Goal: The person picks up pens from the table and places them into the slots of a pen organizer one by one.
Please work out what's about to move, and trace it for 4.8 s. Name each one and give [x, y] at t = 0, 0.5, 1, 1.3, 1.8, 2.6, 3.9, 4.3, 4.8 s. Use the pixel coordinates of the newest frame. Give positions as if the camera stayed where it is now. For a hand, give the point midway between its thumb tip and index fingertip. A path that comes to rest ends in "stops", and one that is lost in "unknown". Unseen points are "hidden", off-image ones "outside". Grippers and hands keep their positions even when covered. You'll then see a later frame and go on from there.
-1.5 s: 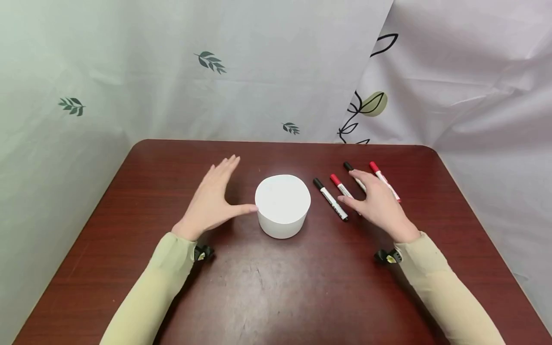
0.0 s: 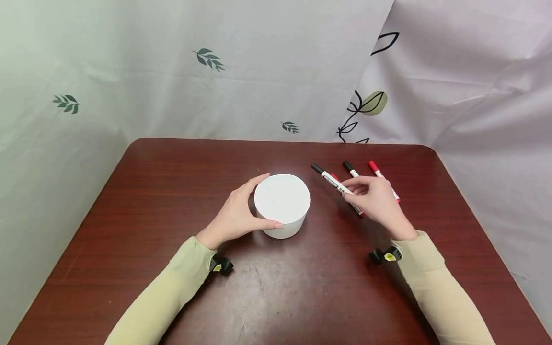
black-capped white marker: [335, 182] [337, 163] [336, 159] [325, 167] [305, 189] [294, 181] [274, 177] stops
right hand: [343, 191] [350, 161] [349, 149] [333, 154] [304, 177] [312, 183] [355, 190] [353, 201] [354, 205]

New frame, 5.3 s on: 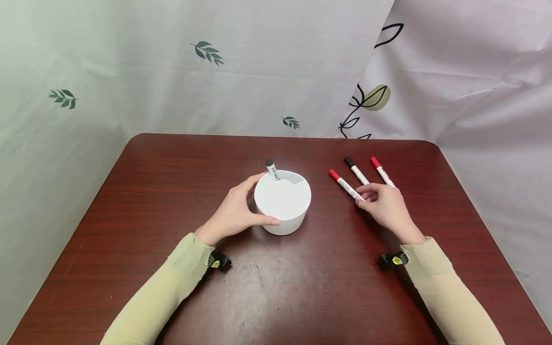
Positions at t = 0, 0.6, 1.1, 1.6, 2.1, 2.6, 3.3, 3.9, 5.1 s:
black-capped white marker: [274, 173] [274, 173] [274, 173] [274, 173] [274, 173] [274, 173] [263, 206] stops
red-capped white marker: [348, 189] [348, 179] [347, 157] [329, 170] [307, 192] [304, 190] [269, 174] stops
right hand: [357, 198] [363, 177] [364, 148] [340, 156] [306, 181] [303, 183] [339, 172] [373, 161] [391, 183]

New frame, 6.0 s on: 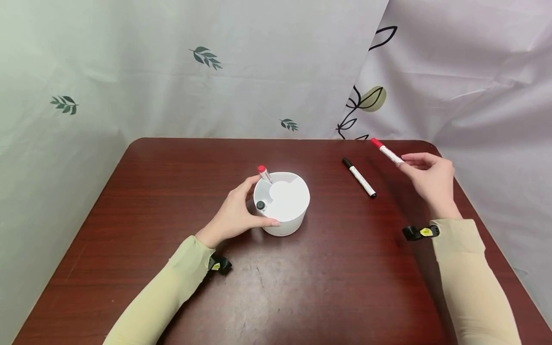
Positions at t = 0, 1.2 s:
red-capped white marker: [392, 157] [359, 142]
right hand: [402, 159] [375, 132]

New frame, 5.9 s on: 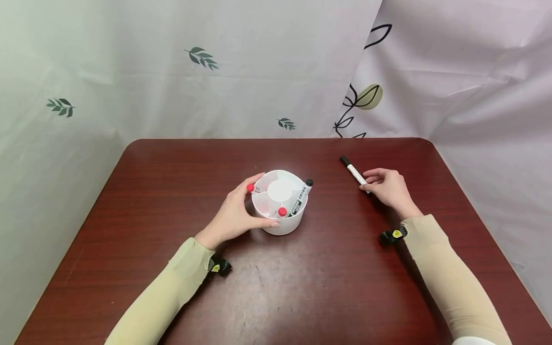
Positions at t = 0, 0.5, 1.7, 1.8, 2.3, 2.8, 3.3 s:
black-capped white marker: [356, 174] [358, 173] [350, 165] [352, 161] [344, 138] [314, 157] [298, 171]
right hand: [361, 181] [366, 178] [357, 156] [357, 151] [351, 129] [313, 142] [291, 161]

